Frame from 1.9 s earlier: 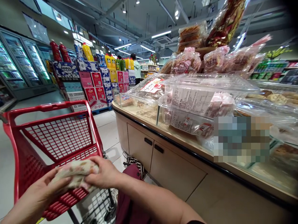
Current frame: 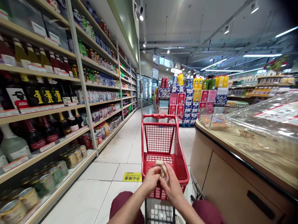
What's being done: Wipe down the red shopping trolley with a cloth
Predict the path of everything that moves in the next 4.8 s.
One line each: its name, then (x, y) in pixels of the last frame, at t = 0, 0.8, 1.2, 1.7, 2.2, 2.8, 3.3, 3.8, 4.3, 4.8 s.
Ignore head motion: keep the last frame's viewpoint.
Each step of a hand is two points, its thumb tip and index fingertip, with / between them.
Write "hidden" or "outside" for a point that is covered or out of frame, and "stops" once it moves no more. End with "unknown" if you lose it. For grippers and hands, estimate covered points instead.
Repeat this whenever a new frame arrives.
red shopping trolley: (163, 154) (163, 153) (160, 152) (160, 153) (162, 152) (162, 152) (162, 145) (167, 145) (165, 152) (165, 150)
cream patterned cloth: (162, 169) (164, 174) (161, 171) (170, 173) (175, 170) (167, 171) (163, 167) (165, 167) (176, 176) (162, 174)
left hand: (164, 176)/(171, 172) (158, 178)/(156, 179) (152, 177)/(154, 171) (153, 176)/(154, 169) stops
right hand: (165, 175)/(164, 162) (169, 176)/(165, 171) (164, 179)/(159, 172) (170, 180)/(165, 172) (177, 180)/(172, 171) (171, 181)/(165, 171) (170, 160)/(167, 159) (180, 157)/(175, 154) (184, 167)/(180, 163) (182, 171)/(179, 164)

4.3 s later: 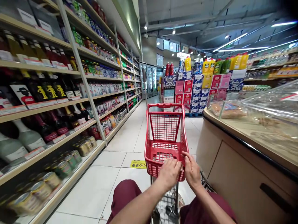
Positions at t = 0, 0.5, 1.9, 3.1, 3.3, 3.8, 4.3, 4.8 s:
red shopping trolley: (166, 142) (166, 140) (162, 131) (164, 128) stops
cream patterned cloth: (177, 166) (163, 163) (159, 154) (158, 149) (176, 151) (183, 135) (183, 148) (164, 149)
left hand: (175, 167)/(176, 164) (166, 164)/(167, 161) (163, 154)/(163, 152) (154, 148)/(154, 146) (154, 149)/(155, 146) (157, 150)/(157, 146) (160, 149)/(159, 145) (160, 149)/(160, 146)
right hand: (186, 157)/(182, 153) (184, 161)/(181, 154) (176, 152)/(174, 145) (163, 151)/(160, 147) (177, 152)/(174, 149) (185, 139)/(183, 135) (183, 151)/(177, 145) (173, 151)/(167, 145)

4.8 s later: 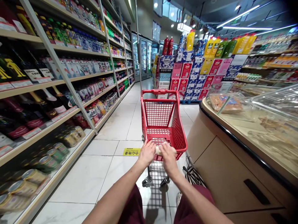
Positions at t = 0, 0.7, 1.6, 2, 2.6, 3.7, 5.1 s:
red shopping trolley: (162, 127) (161, 126) (161, 126) (162, 126) (161, 126) (149, 132) (144, 129)
cream patterned cloth: (160, 150) (174, 148) (159, 150) (159, 150) hidden (181, 141) (161, 135)
left hand: (156, 149)/(156, 145) (155, 149)/(155, 144) (155, 149)/(155, 143) (155, 149)/(156, 143) (170, 153)/(169, 148) (151, 136)/(151, 133) (144, 138)/(148, 134)
right hand: (169, 153)/(164, 145) (176, 151)/(171, 145) (169, 153)/(163, 147) (168, 154)/(161, 147) unknown

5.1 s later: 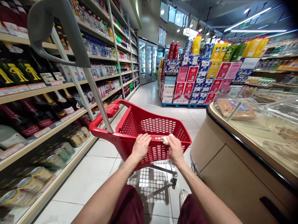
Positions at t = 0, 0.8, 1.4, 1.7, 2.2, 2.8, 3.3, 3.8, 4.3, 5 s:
cream patterned cloth: (166, 141) (175, 137) (162, 140) (172, 140) (160, 141) (184, 144) (173, 143) (152, 140) (141, 140) (139, 137)
left hand: (148, 143)/(153, 139) (148, 149)/(151, 138) (150, 151)/(151, 138) (151, 152)/(152, 139) (146, 149)/(149, 138) (148, 148)/(151, 137) (150, 149)/(152, 138) (138, 146)/(139, 134) (124, 145)/(127, 132) (129, 146)/(133, 133)
right hand: (174, 145)/(169, 138) (171, 142)/(169, 137) (170, 144)/(167, 139) (172, 142)/(170, 139) (166, 144)/(164, 140) (178, 145)/(176, 140) (173, 142)/(171, 139) (158, 143)/(157, 137) (143, 142)/(141, 136) (146, 141)/(144, 135)

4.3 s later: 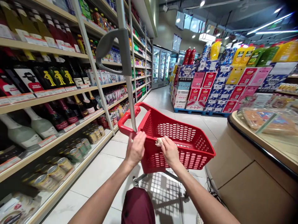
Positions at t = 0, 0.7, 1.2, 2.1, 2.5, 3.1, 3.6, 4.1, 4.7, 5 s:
cream patterned cloth: (159, 142) (157, 140) (182, 147) (203, 151) (198, 150) (185, 146) (201, 148) (178, 146) (203, 148) (183, 144)
left hand: (143, 145)/(147, 134) (148, 148)/(151, 135) (161, 151)/(164, 140) (167, 156)/(170, 143) (168, 155)/(170, 143) (164, 154)/(166, 141) (164, 154)/(166, 141) (163, 155)/(166, 142) (160, 153)/(163, 140) (155, 150)/(158, 138)
right hand: (161, 144)/(159, 139) (164, 144)/(161, 138) (190, 152)/(185, 145) (195, 153)/(195, 145) (191, 154)/(191, 145) (188, 153)/(186, 144) (193, 152)/(194, 145) (184, 152)/(184, 144) (193, 152)/(194, 145) (183, 152)/(182, 142)

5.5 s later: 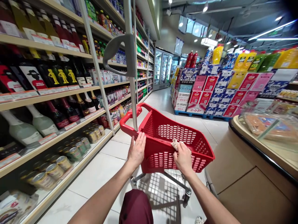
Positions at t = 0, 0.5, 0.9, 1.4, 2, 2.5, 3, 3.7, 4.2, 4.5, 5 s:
red shopping trolley: (169, 141) (166, 144) (162, 144) (167, 141) (167, 140) (165, 136) (165, 135) (166, 136) (167, 137) (167, 138) (165, 137)
cream patterned cloth: (175, 144) (132, 109) (129, 123) (134, 134) (153, 158) (173, 148) (175, 160) (192, 159) (183, 158) (175, 164) (163, 142)
left hand: (144, 149)/(147, 136) (127, 140)/(130, 128) (126, 143)/(130, 130) (125, 143)/(131, 130) (144, 147)/(149, 136) (156, 146)/(159, 137) (179, 161)/(181, 156) unknown
right hand: (171, 150)/(170, 141) (139, 112)/(133, 104) (134, 125)/(125, 122) (136, 144)/(131, 142) (152, 153)/(149, 150) (178, 151)/(174, 147) (183, 163)/(180, 153) (198, 163)/(194, 160) (187, 158)/(183, 155) (180, 160)/(175, 157) (167, 151)/(164, 148)

